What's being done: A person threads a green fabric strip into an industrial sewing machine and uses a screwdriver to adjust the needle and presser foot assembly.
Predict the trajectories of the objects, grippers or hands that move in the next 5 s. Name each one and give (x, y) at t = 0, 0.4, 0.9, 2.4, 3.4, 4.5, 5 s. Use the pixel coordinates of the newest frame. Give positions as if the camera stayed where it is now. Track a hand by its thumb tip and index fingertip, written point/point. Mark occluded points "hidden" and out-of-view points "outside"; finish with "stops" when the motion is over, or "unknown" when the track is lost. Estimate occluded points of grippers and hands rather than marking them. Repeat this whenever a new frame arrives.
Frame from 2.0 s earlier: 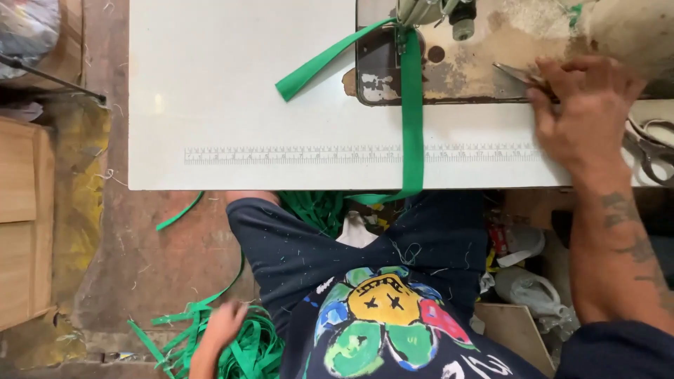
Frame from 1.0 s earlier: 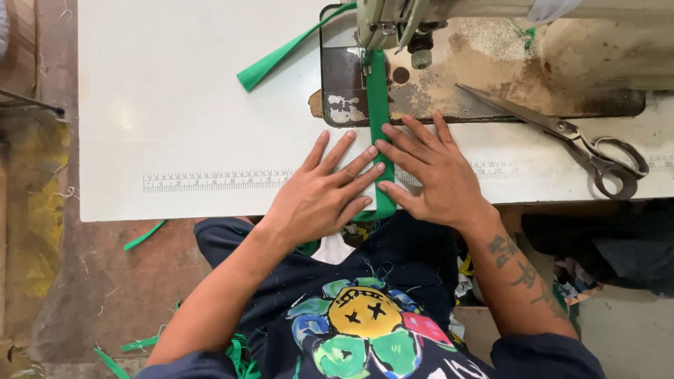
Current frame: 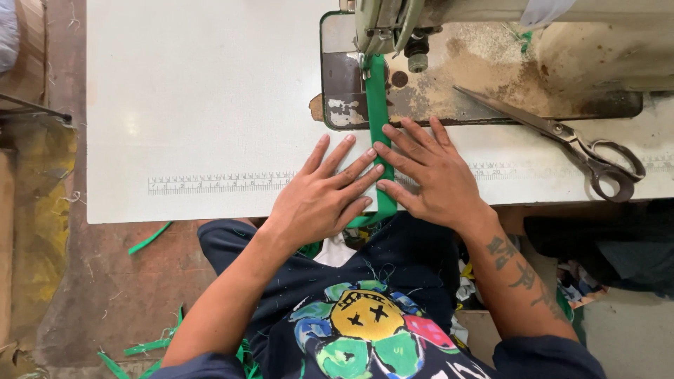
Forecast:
green fabric strip: (379, 130) (377, 130) (377, 129) (380, 130) (380, 129) (395, 137) (404, 131)
right hand: (377, 184)/(371, 145) (377, 185)/(370, 144) (378, 185)/(372, 143) (377, 190)/(371, 144) (378, 187)/(370, 153) (374, 136)/(368, 106) (380, 134)/(377, 95)

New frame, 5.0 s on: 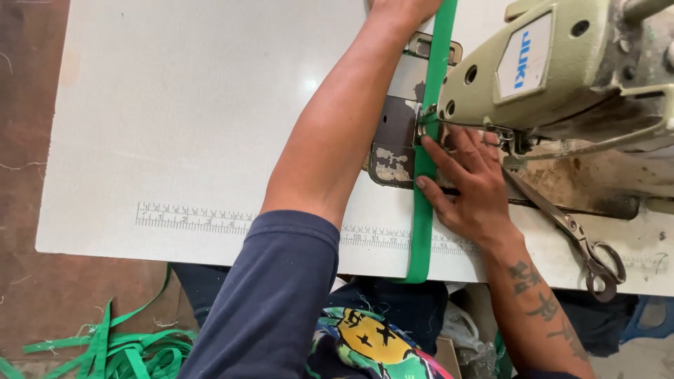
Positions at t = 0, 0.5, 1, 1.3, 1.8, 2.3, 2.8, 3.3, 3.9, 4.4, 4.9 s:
right hand: (418, 178)/(427, 140) (419, 170)/(424, 136) (416, 165)/(424, 124) (415, 160)/(427, 114) (416, 163)/(436, 117) (411, 229)/(417, 191) (407, 226)/(416, 185) (407, 219)/(415, 180) stops

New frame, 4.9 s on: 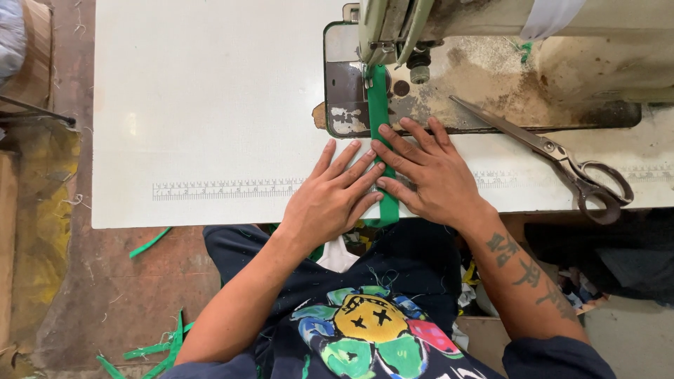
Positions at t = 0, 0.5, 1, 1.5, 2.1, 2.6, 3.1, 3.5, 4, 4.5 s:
green fabric strip: (380, 135) (380, 133) (380, 134) (380, 130) (379, 134) (379, 134) (382, 150) (383, 145) (383, 138) (380, 136)
left hand: (386, 195)/(389, 163) (386, 194)/(388, 165) (386, 194)/(388, 165) (385, 193)/(389, 164) (383, 189)/(390, 160) (383, 186)/(391, 157) (383, 184)/(391, 154) (387, 204)/(394, 176) (383, 220)/(392, 188) (384, 219)/(394, 186)
right hand: (377, 180)/(370, 143) (377, 180)/(371, 142) (377, 180)/(371, 141) (379, 180)/(373, 142) (378, 176)/(373, 139) (387, 183)/(384, 149) (382, 253)/(375, 250) (383, 264)/(385, 247) (382, 204)/(377, 162) (380, 200)/(373, 163)

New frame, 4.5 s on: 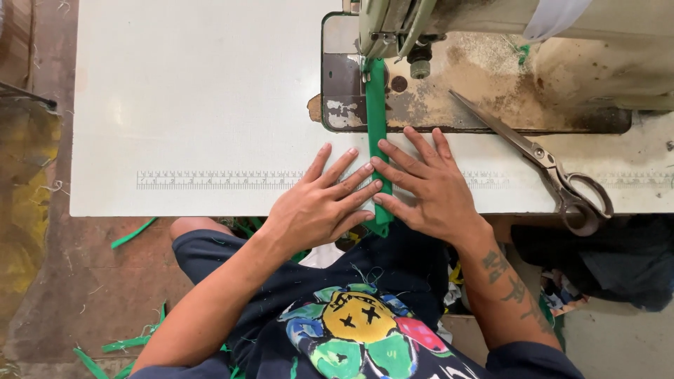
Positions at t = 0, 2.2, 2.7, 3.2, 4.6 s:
green fabric strip: (377, 132) (387, 133) (383, 144) (369, 138) (373, 142)
left hand: (377, 216)/(388, 183) (329, 20)/outside (377, 143)/(380, 112) (362, 147)/(369, 120) (366, 184)/(375, 155)
right hand: (373, 196)/(368, 159) (370, 255)/(377, 230) (380, 260)/(392, 264) (367, 138)/(365, 102) (369, 174)/(366, 132)

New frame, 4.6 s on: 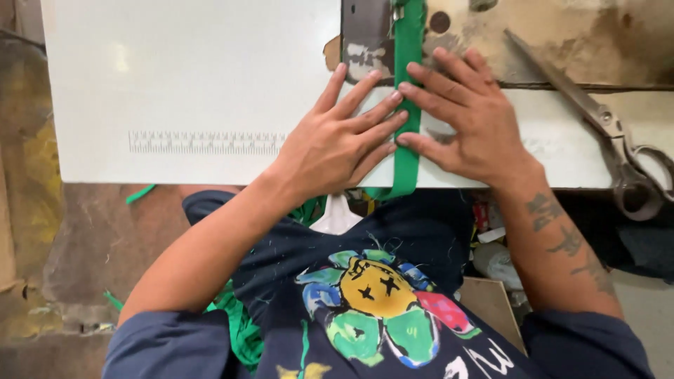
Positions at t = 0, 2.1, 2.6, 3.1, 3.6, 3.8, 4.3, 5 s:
green fabric strip: (409, 95) (415, 80) (410, 58) (416, 85) (281, 166) (305, 157) (323, 166) (413, 85)
large metal scissors: (605, 119) (605, 119) (605, 119) (520, 58) (471, 198) (457, 240) (394, 260) (614, 85)
right hand: (401, 134)/(402, 83) (408, 111)/(404, 68) (412, 111)/(407, 70) (470, 78)/(499, 30) unknown

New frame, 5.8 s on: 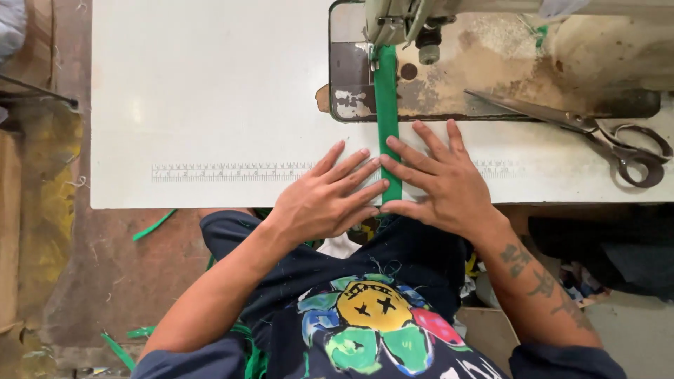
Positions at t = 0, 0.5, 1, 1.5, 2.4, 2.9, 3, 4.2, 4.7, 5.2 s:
green fabric strip: (389, 123) (388, 126) (388, 126) (391, 135) (480, 164) (385, 123) stops
left hand: (378, 212)/(389, 183) (390, 212)/(397, 166) (392, 204)/(398, 160) (393, 204)/(401, 156) (335, 227)/(337, 227) (375, 183)/(379, 148) (385, 184)/(388, 148) (387, 206)/(398, 164) stops
right hand: (384, 210)/(381, 158) (393, 181)/(386, 138) (389, 182)/(386, 134) (360, 225)/(370, 192) (478, 314)/(470, 302) (396, 223)/(406, 192) (389, 190)/(401, 143) (383, 183)/(380, 136) stops

